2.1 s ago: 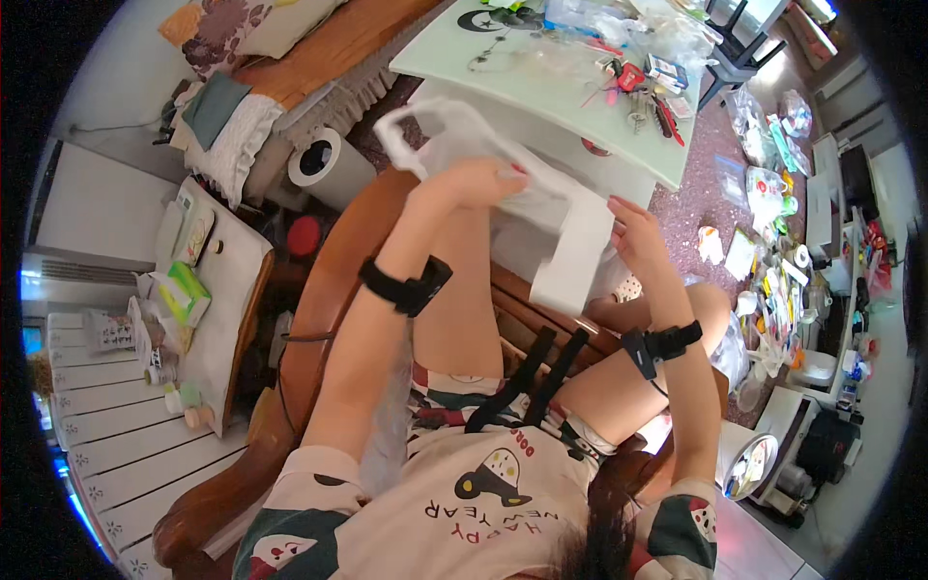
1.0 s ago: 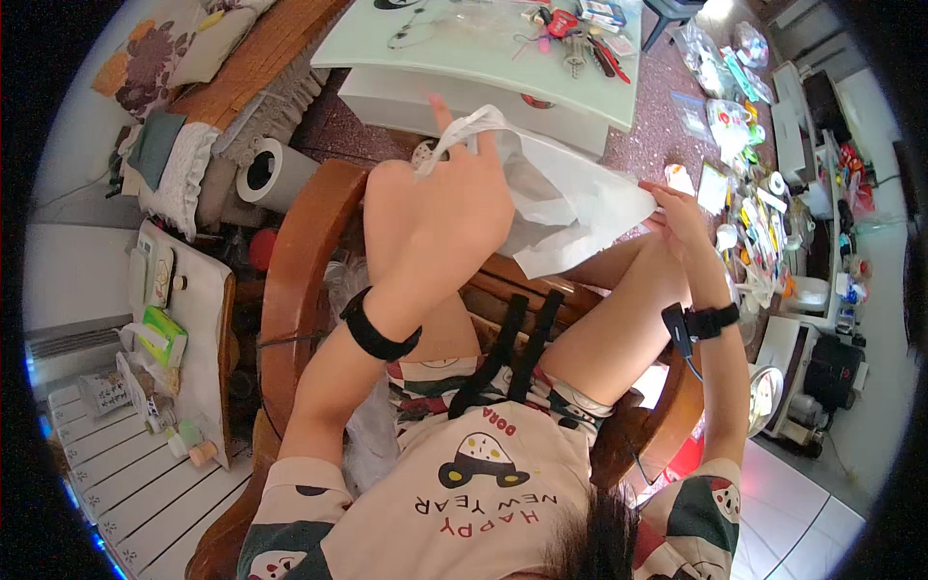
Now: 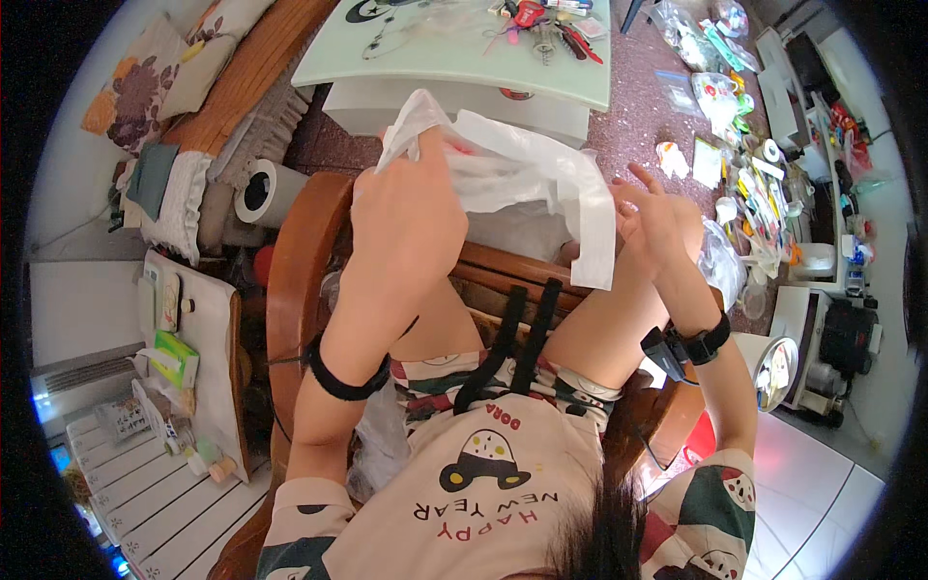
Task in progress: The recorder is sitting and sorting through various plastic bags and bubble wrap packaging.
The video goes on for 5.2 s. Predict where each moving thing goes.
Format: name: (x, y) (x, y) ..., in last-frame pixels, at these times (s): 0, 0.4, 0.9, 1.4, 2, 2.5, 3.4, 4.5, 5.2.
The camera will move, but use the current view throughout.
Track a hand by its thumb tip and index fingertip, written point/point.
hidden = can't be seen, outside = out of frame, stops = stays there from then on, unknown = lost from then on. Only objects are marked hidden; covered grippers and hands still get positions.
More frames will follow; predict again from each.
white plastic bag with green logo: (519, 174) (526, 186) (569, 220) (577, 218) (735, 160) (705, 174) (632, 212) (609, 196) (609, 196)
translucent plastic bag with maroon print: hidden hidden hidden hidden (667, 324) (667, 324) (624, 341) (709, 125) (577, 124)
left hand: (438, 183)/(428, 144) (477, 193)/(455, 167) (474, 254)/(462, 212) (471, 254)/(460, 216) (639, 141)/(628, 103) (664, 155)/(653, 121) (601, 202)/(608, 181) (670, 93)/(656, 75) (491, 112)/(481, 105)
right hand: (610, 190)/(630, 169) (612, 206)/(652, 170) (695, 191)/(694, 150) (660, 167)/(658, 132) (826, 158)/(820, 122) (775, 216)/(772, 201) (623, 351)/(636, 353) (717, 125)/(725, 131) (676, 76)/(666, 77)

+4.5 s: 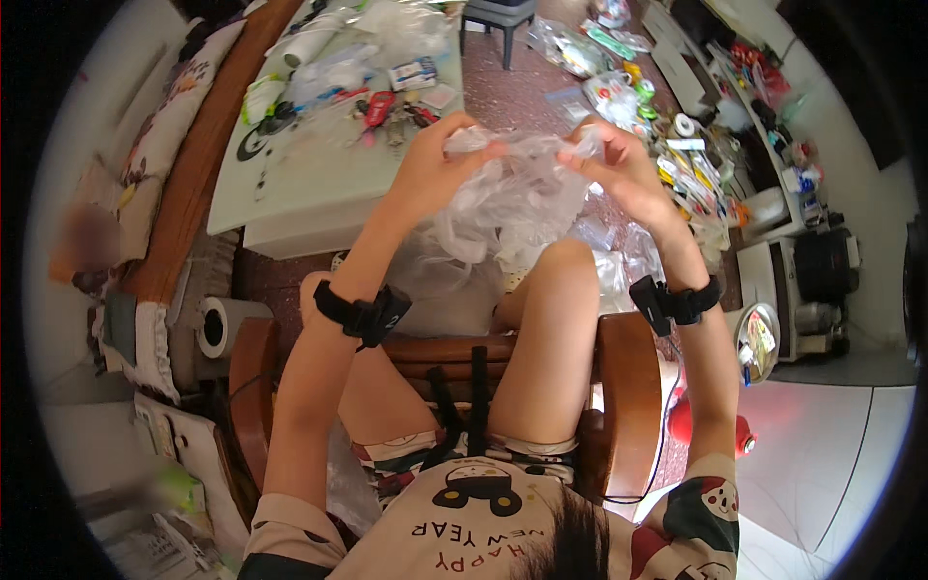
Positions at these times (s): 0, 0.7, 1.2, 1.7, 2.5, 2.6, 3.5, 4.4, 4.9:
translucent plastic bag with maroon print: (519, 186) (385, 252) (363, 250) (355, 279) (379, 235) (373, 239) (412, 223) (383, 270) (368, 247)
left hand: (500, 152)/(485, 137) (349, 240)/(340, 236) (323, 244)/(316, 234) (341, 229)/(341, 225) (343, 261)/(351, 258) (337, 261)/(348, 259) (327, 271)/(331, 286) (337, 233)/(349, 235) (345, 237)/(295, 206)
right hand: (561, 161)/(574, 161) (495, 134)/(489, 138) (464, 121)/(474, 142) (397, 206)/(394, 172) (460, 121)/(461, 122) (458, 123)/(460, 124) (508, 106)/(507, 113) (445, 219)/(448, 213) (421, 184)/(418, 146)

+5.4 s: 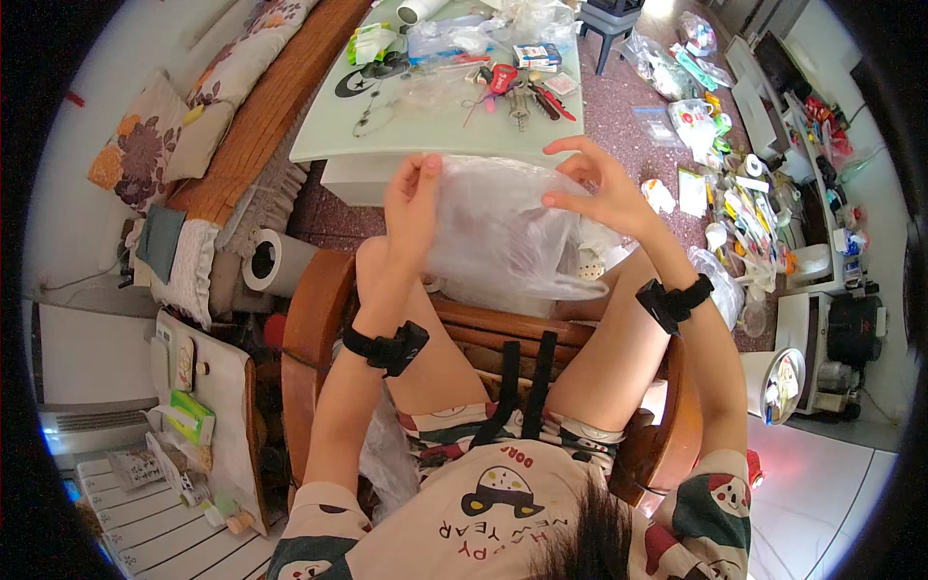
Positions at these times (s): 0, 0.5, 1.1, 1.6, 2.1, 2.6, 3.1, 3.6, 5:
translucent plastic bag with maroon print: (496, 220) (491, 211) (486, 208) (504, 205) (499, 194) (508, 202) (513, 208) (548, 202) (509, 194)
left hand: (438, 158)/(446, 163) (391, 161)/(402, 162) (382, 152)/(395, 161) (386, 141)/(398, 153) (397, 134)/(410, 145) (398, 145)/(411, 153) (452, 153)/(460, 157) (492, 254)/(508, 235) (399, 184)/(424, 159)
right hand: (550, 203)/(550, 158) (613, 167)/(603, 164) (614, 188)/(610, 178) (645, 160)/(645, 181) (621, 185)/(614, 181) (631, 160)/(657, 177) (552, 178)/(558, 162) (580, 139)/(594, 142) (581, 190)/(577, 196)

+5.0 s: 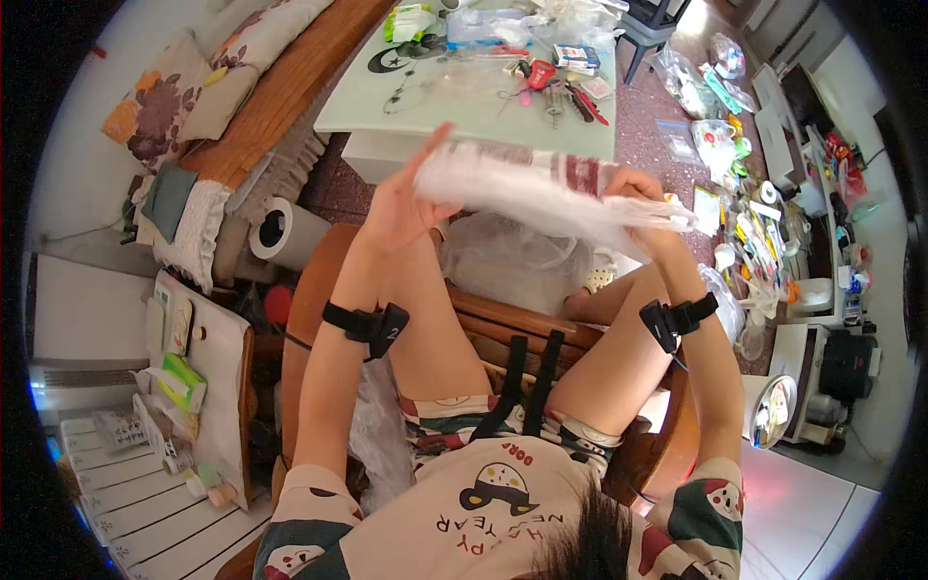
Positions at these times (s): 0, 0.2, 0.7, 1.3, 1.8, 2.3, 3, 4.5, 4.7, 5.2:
translucent plastic bag with maroon print: (539, 188) (520, 171) (545, 216) (539, 209) (547, 194) (546, 194) (544, 194) (532, 238) (549, 240) (558, 257)
left hand: (431, 164)/(457, 143) (456, 152)/(488, 161) (525, 213)/(531, 192) (521, 194)/(542, 197) (520, 190)/(534, 182) (532, 230)/(517, 176) (526, 233)/(528, 187) (514, 229)/(525, 216) (536, 231)/(540, 216) (546, 193)/(545, 204)
right hand: (609, 193)/(605, 199) (591, 189)/(569, 188) (562, 211)/(554, 202) (598, 214)/(559, 199) (568, 210)/(558, 202) (569, 190)/(583, 180) (584, 194)/(569, 200) (571, 246)/(539, 217) (554, 216)/(561, 195) (559, 198)/(564, 201)

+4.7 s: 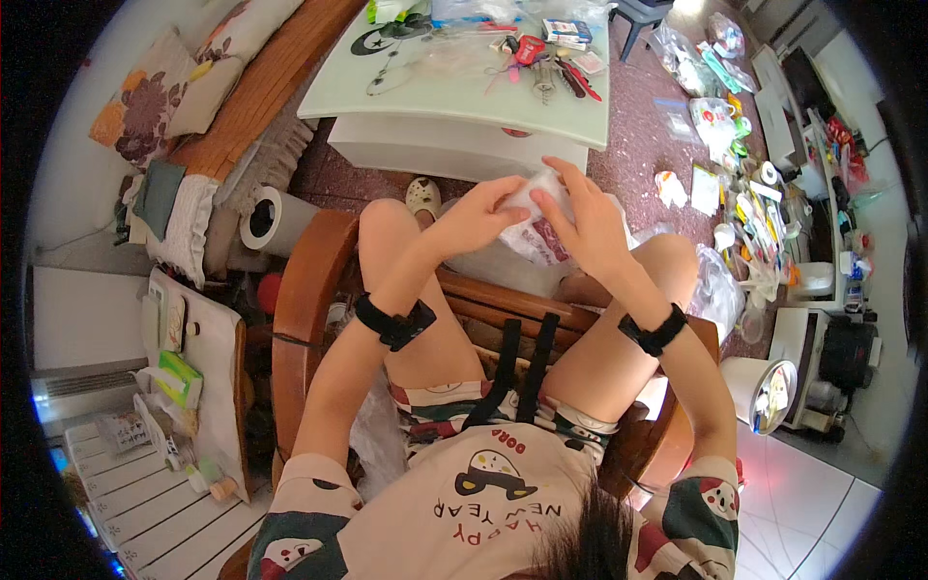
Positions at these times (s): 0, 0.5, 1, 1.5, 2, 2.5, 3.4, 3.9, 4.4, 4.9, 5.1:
white plastic bag with green logo: hidden (616, 228) (616, 228) (616, 228) (616, 228) (635, 214) (625, 217) (611, 217) (621, 216) (607, 229) (610, 229)
translucent plastic bag with maroon print: (539, 220) (548, 238) (610, 157) (657, 170) (669, 254) (640, 263) (632, 258) (597, 217) hidden hidden hidden
left hand: (526, 210)/(530, 195) (535, 171)/(534, 182) (577, 96)/(570, 121) (647, 138)/(622, 140) (600, 241)/(597, 222) (622, 208)/(621, 198) (628, 207)/(629, 199) (619, 207)/(615, 195) (608, 194)/(604, 183) (603, 207)/(600, 193) (608, 204)/(605, 190)
right hand: (544, 195)/(551, 173) (549, 176)/(554, 179) (615, 149)/(598, 128) (663, 151)/(647, 140) (674, 239)/(665, 237) (642, 248)/(624, 240) (632, 239)/(627, 241) (622, 216)/(618, 219) (603, 219)/(596, 199) (570, 258)/(559, 248) (564, 259)/(554, 248)

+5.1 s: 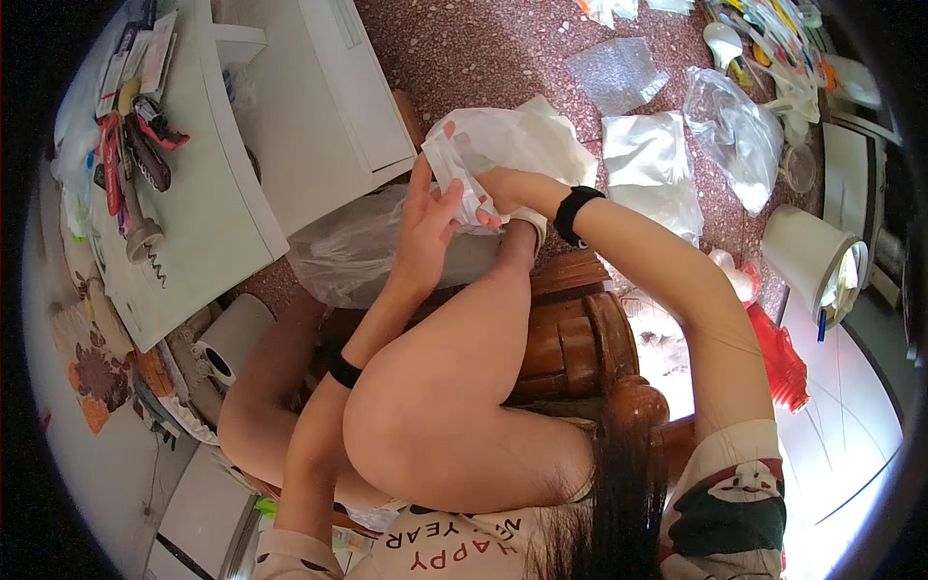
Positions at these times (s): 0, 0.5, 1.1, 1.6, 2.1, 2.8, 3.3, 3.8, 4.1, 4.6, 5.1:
white plastic bag with green logo: (515, 152) (513, 155) (500, 158) (514, 153) (507, 149) (500, 219) stops
clear bubble wrap piece: (616, 74) (616, 74) (616, 74) (616, 74) (627, 28) outside (203, 455) (240, 493) (243, 467) (207, 366) (133, 286)
left hand: (455, 182)/(446, 134) (459, 198)/(451, 154) (463, 222)/(462, 205) (490, 259)/(472, 260) (486, 258)/(475, 266) (465, 251)/(483, 238) (264, 400)/(248, 294) (205, 459)/(223, 431) (190, 449)/(207, 417) (186, 389)/(178, 350) (131, 321)/(132, 322)
right hand: (482, 207)/(463, 197) (459, 193)/(456, 180) (493, 204)/(490, 189) (638, 77)/(656, 96) (648, 64)/(655, 62) unknown

